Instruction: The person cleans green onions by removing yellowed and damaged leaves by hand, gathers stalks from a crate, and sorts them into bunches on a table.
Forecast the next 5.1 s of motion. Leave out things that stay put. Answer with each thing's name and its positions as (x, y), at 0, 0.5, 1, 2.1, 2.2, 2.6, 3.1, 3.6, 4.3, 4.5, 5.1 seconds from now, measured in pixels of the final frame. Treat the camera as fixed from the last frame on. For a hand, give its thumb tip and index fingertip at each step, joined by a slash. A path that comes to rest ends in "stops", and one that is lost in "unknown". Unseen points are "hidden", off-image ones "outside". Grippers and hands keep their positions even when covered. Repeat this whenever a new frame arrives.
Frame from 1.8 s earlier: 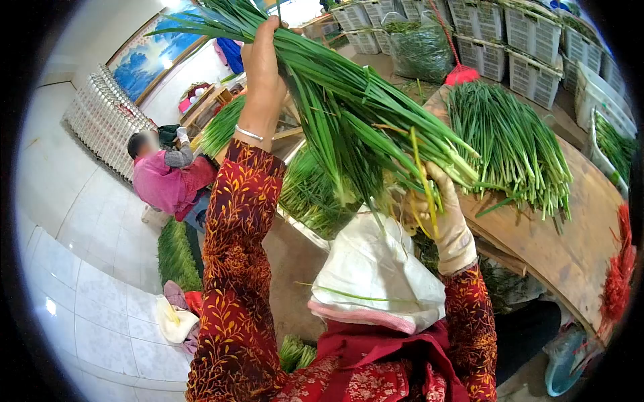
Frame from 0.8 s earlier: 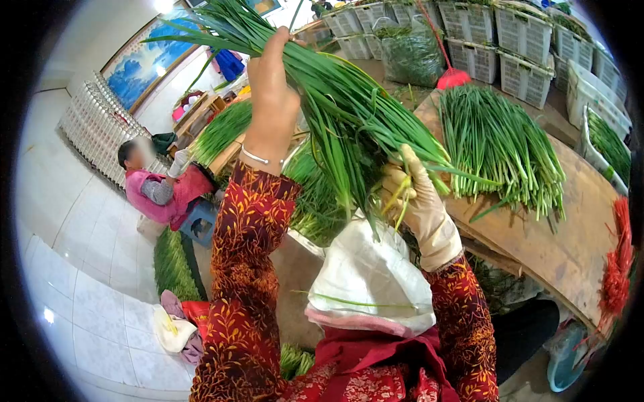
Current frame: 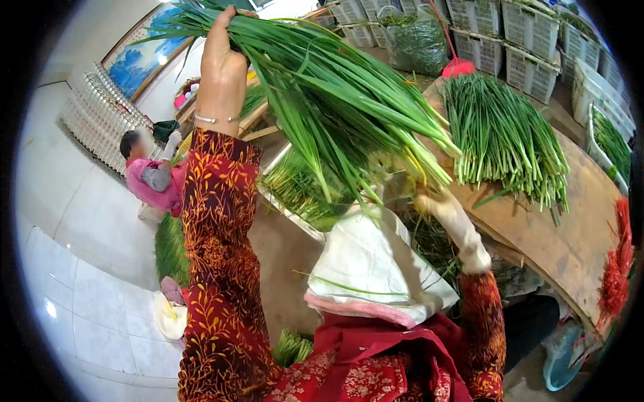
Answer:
bunch of green onions: (327, 90) (333, 111) (302, 91) (304, 139) (306, 142) (310, 145) (297, 149) (292, 155) (294, 158) (277, 155) (271, 181)
wilted green and yellow leaves: hidden hidden hidden hidden hidden hidden hidden (383, 186) (427, 190) (420, 186) (401, 174)
left hand: (227, 12)/(236, 15) (231, 8)/(244, 12) (208, 20)/(224, 21) (193, 44)/(200, 41) (194, 47)/(202, 39) (185, 57)/(193, 45) (181, 72)/(192, 62) (178, 83)/(187, 69) (173, 78)/(182, 67) (161, 81)/(168, 74) (137, 66)/(146, 67)
right hand: (421, 199)/(421, 173) (414, 191)/(397, 187) (455, 280)/(465, 277) (427, 189)/(402, 175) (413, 200)/(400, 175) (420, 215)/(404, 192) (461, 252)/(463, 237) (388, 200)/(390, 190) (437, 213)/(430, 217) (455, 285)/(459, 284) (398, 197)/(383, 192)

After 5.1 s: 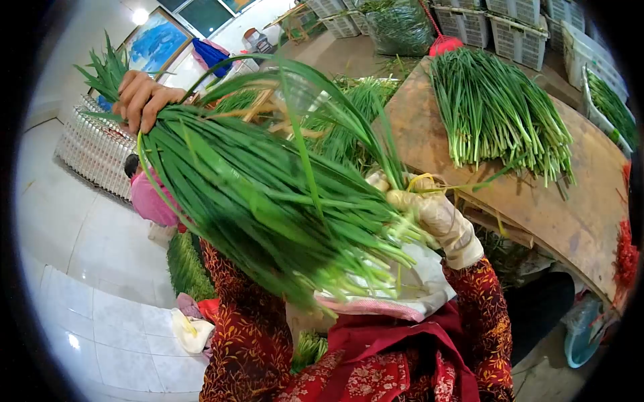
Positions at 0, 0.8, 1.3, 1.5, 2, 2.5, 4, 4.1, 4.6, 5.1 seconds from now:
bunch of green onions: (262, 196) (272, 158) (257, 157) (275, 154) (290, 151) (307, 129) (297, 93) (292, 91) (292, 112) (308, 102)
wilted green and yellow leaves: (392, 171) (442, 219) (436, 214) (422, 208) (447, 180) (444, 165) (394, 121) (398, 105) (461, 222) hidden
left hand: (112, 107)/(122, 106) (158, 74)/(163, 80) (144, 76)/(151, 84) (168, 64)/(172, 71) (184, 65)/(192, 72) (197, 53)/(202, 53) (212, 29)/(215, 34) (215, 26)/(217, 27) (201, 57)/(209, 60) (207, 36)/(213, 41)
right hand: (391, 195)/(376, 191) (448, 216)/(437, 215) (433, 229)/(433, 240) (414, 213)/(403, 212) (400, 205)/(380, 171) (411, 184)/(393, 172) (380, 144)/(382, 141) (384, 127)/(380, 133) (446, 239)/(445, 235) (382, 188)/(367, 171)

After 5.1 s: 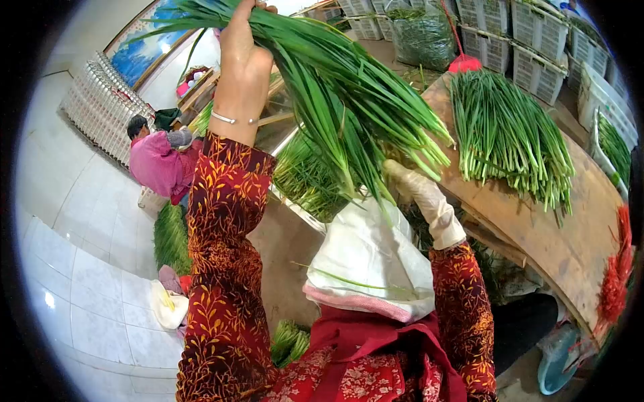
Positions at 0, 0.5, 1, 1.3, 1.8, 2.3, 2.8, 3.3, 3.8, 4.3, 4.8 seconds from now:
bunch of green onions: (337, 85) (345, 95) (334, 91) (344, 96) (345, 100) (332, 97) (362, 88) (346, 217) stops
left hand: outside/(251, 5) outside/(270, 1) outside outside outside outside/(244, 1) (234, 2)/outside (283, 191)/(287, 186) (271, 195)/(285, 194) (270, 196)/(284, 197) (273, 199)/(283, 199)
right hand: (399, 186)/(386, 167) (425, 188)/(421, 201) (444, 258)/(450, 246) (401, 178)/(392, 159) (407, 194)/(380, 208) (457, 269)/(462, 254) (383, 193)/(380, 169) (413, 256)/(416, 270) (470, 251)/(462, 258) (465, 260)/(460, 265) (379, 211)/(372, 209)

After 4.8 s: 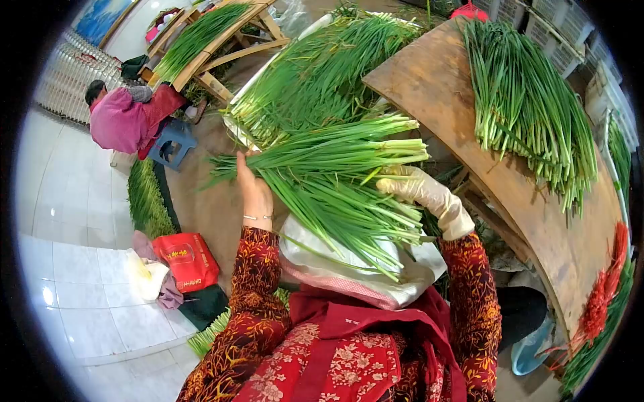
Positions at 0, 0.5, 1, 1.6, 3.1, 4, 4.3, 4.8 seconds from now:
left hand: (240, 155)/(253, 155) (239, 147)/(251, 150) (240, 159)/(254, 153) (249, 163)/(243, 152) (236, 164)/(249, 163) (226, 159)/(238, 161) (227, 162)/(242, 157) (230, 156)/(245, 150)
right hand: (380, 184)/(368, 176) (442, 190)/(430, 206) (446, 240)/(459, 219) (459, 196)/(450, 211) (385, 225)/(388, 211) (417, 240)/(409, 235) (461, 248)/(461, 254) (439, 221)/(433, 226)

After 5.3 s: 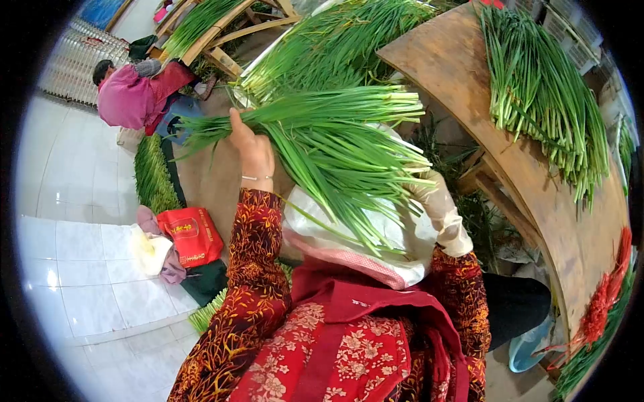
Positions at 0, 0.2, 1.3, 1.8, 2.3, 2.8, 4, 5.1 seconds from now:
bunch of green onions: (332, 146) (330, 141) (335, 143) (337, 146) (338, 149) (334, 117) (555, 87) hidden
single green onion stalk: hidden hidden hidden hidden hidden (475, 226) (466, 231) (516, 233)
left hand: (255, 121)/(243, 107) (257, 115)/(247, 99) (254, 121)/(247, 109) (254, 124)/(253, 118) (245, 118)/(252, 116) (221, 72)/(238, 67) unknown
right hand: (399, 180)/(397, 169) (398, 183)/(395, 177) (393, 202)/(380, 200) (400, 195)/(395, 198) (487, 231)/(483, 233) (469, 232)/(473, 229) (459, 237)/(460, 235) (519, 241)/(507, 249)

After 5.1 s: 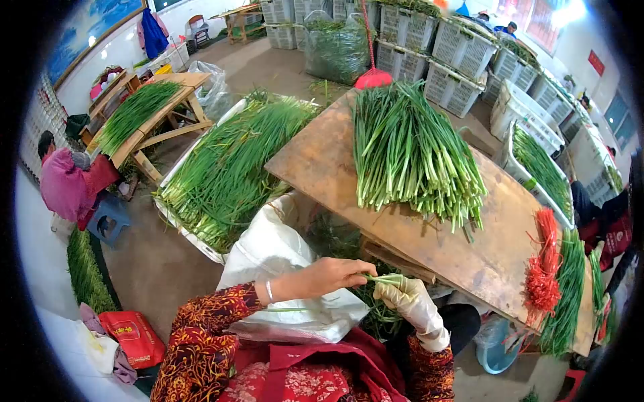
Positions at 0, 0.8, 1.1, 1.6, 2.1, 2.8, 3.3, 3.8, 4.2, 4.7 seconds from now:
pile of cleaned green onions: (413, 153) (424, 149) (412, 149) (416, 155) (431, 158) (423, 150) stops
bunch of untrimmed green onions: hidden hidden hidden hidden hidden hidden (255, 146) (255, 146) (257, 141) (257, 131)
left hand: (363, 283)/(372, 266) (410, 170)/(423, 169) (360, 154)/(352, 131) (391, 145)/(372, 134) (411, 154)/(398, 139) (281, 208)/(279, 185) (267, 140)/(245, 123) (288, 146)/(263, 126) (280, 147)/(263, 124) (247, 143)/(228, 128)
right hand: (382, 285)/(378, 293) (387, 301)/(384, 289) (374, 287)/(370, 286) (488, 182)/(491, 182) (483, 193)/(476, 179) (455, 237)/(443, 239) (307, 232)/(306, 233) (299, 234)/(296, 237) (305, 240)/(301, 242) (313, 220)/(309, 224)

